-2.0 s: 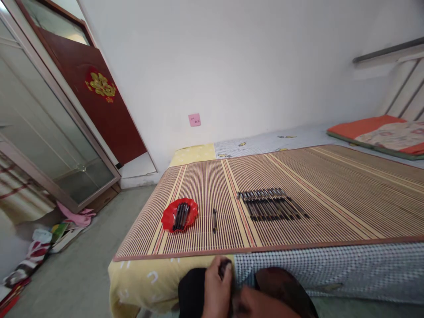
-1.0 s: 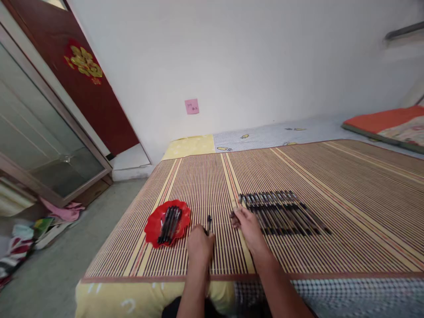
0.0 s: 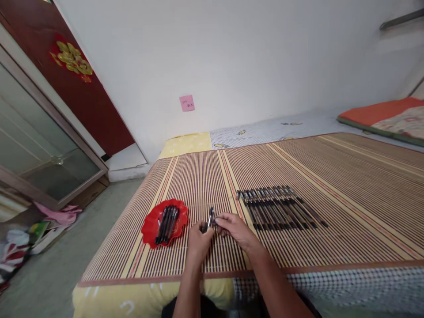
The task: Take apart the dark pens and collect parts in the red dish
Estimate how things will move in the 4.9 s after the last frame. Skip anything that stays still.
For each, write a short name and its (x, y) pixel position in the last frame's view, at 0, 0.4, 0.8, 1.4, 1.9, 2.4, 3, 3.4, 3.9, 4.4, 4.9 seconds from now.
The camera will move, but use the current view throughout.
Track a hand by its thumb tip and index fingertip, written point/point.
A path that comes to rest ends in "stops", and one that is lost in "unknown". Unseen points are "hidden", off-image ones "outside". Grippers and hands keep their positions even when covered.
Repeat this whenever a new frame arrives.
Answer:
dark pen: (210, 221) (213, 221) (211, 219) (215, 222) (215, 222) (216, 224) (216, 223) (217, 223) (215, 221) (219, 221) (220, 219)
thin pen refill: hidden (217, 215) (229, 208) (242, 195) (242, 194) (242, 195) (243, 195) (243, 195) (243, 195) (236, 199) hidden
left hand: (210, 228)/(208, 232) (217, 226)/(213, 232) (212, 225)/(213, 226) (213, 228)/(217, 228) (214, 227)/(217, 227) (214, 228)/(219, 228) (215, 227)/(219, 227) (215, 225)/(219, 227) (216, 223)/(216, 224) (218, 223)/(221, 226) (220, 221)/(221, 226)
right hand: (214, 219)/(215, 223) (212, 223)/(217, 223) (225, 207)/(228, 210) (239, 193)/(242, 195) (240, 193)/(241, 196) (239, 193)/(242, 196) (240, 193)/(242, 196) (240, 194)/(242, 196) (242, 194)/(242, 195) (234, 199)/(233, 198) (229, 205)/(226, 202)

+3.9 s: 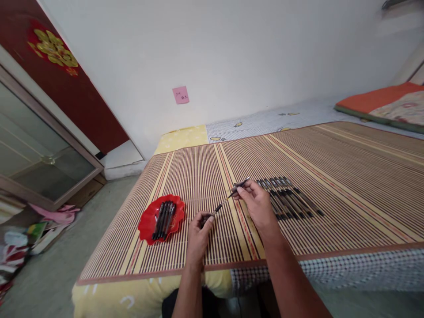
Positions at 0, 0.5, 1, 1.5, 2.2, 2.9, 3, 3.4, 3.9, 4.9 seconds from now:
dark pen: (212, 216) (216, 215) (217, 213) (216, 213) (224, 218) stops
thin pen refill: (239, 188) (232, 193) hidden hidden hidden hidden hidden hidden hidden hidden
left hand: (212, 217)/(213, 218) (215, 217)/(217, 220) (216, 215)/(218, 220) (216, 215)/(218, 219) (224, 218)/(226, 220) stops
right hand: (237, 187)/(238, 188) (230, 193)/(229, 191) (225, 199)/(222, 196) (226, 197)/(221, 195) (230, 193)/(226, 193) (229, 197)/(230, 197) (228, 198)/(230, 198) (232, 193)/(229, 192) (239, 187)/(231, 193) (230, 196)/(227, 195)

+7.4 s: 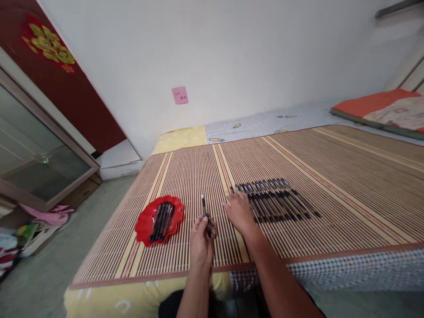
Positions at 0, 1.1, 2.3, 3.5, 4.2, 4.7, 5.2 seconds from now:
dark pen: (206, 216) (212, 219) (220, 209) (217, 215) (210, 213) (157, 218) (159, 222)
left hand: (209, 217)/(204, 217) (213, 216)/(211, 216) (220, 218)/(219, 219) (219, 217)/(217, 222) (211, 218)/(210, 219) (158, 220)/(157, 223) (190, 233)/(191, 237)
right hand: (225, 202)/(226, 199) (222, 204)/(222, 200) (233, 190)/(227, 188) (224, 202)/(216, 194) (219, 207)/(215, 201) (216, 208)/(213, 204) (215, 209)/(211, 205)

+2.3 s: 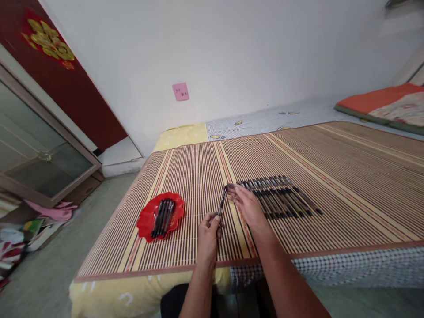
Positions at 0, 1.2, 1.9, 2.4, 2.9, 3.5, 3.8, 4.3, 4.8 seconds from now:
dark pen: (221, 206) (218, 212) (210, 210) (158, 215) (160, 218) hidden hidden hidden hidden
left hand: (221, 214)/(220, 216) (220, 214)/(218, 218) (212, 214)/(211, 216) (159, 217)/(158, 219) (191, 229)/(192, 233) (257, 284)/(252, 289) (260, 290)/(252, 293) stops
right hand: (234, 187)/(228, 185) (225, 199)/(217, 191) (220, 204)/(216, 198) (217, 205)/(213, 201) (216, 206)/(212, 202) (217, 206)/(213, 202) (241, 198)/(236, 195) (250, 202)/(246, 202) (245, 203)/(242, 205)

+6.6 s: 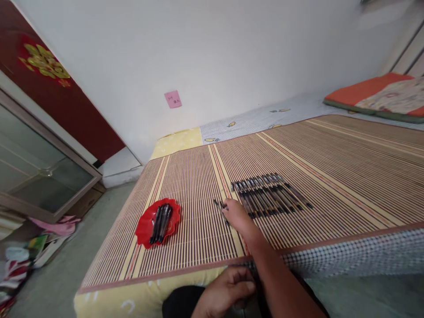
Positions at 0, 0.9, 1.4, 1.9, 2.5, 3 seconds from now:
dark pen: (224, 214) (212, 213) (204, 218) (200, 217) (192, 216) (194, 215)
left hand: (253, 281)/(246, 285) (213, 213)/(211, 215) (207, 216)/(203, 220) (210, 215)/(206, 214) (203, 213)/(201, 209) (205, 213)/(201, 212)
right hand: (224, 210)/(222, 208) (226, 210)/(224, 209) (217, 206)/(216, 203) (215, 211)/(215, 208) (209, 224)/(209, 221) (209, 227)/(210, 222)

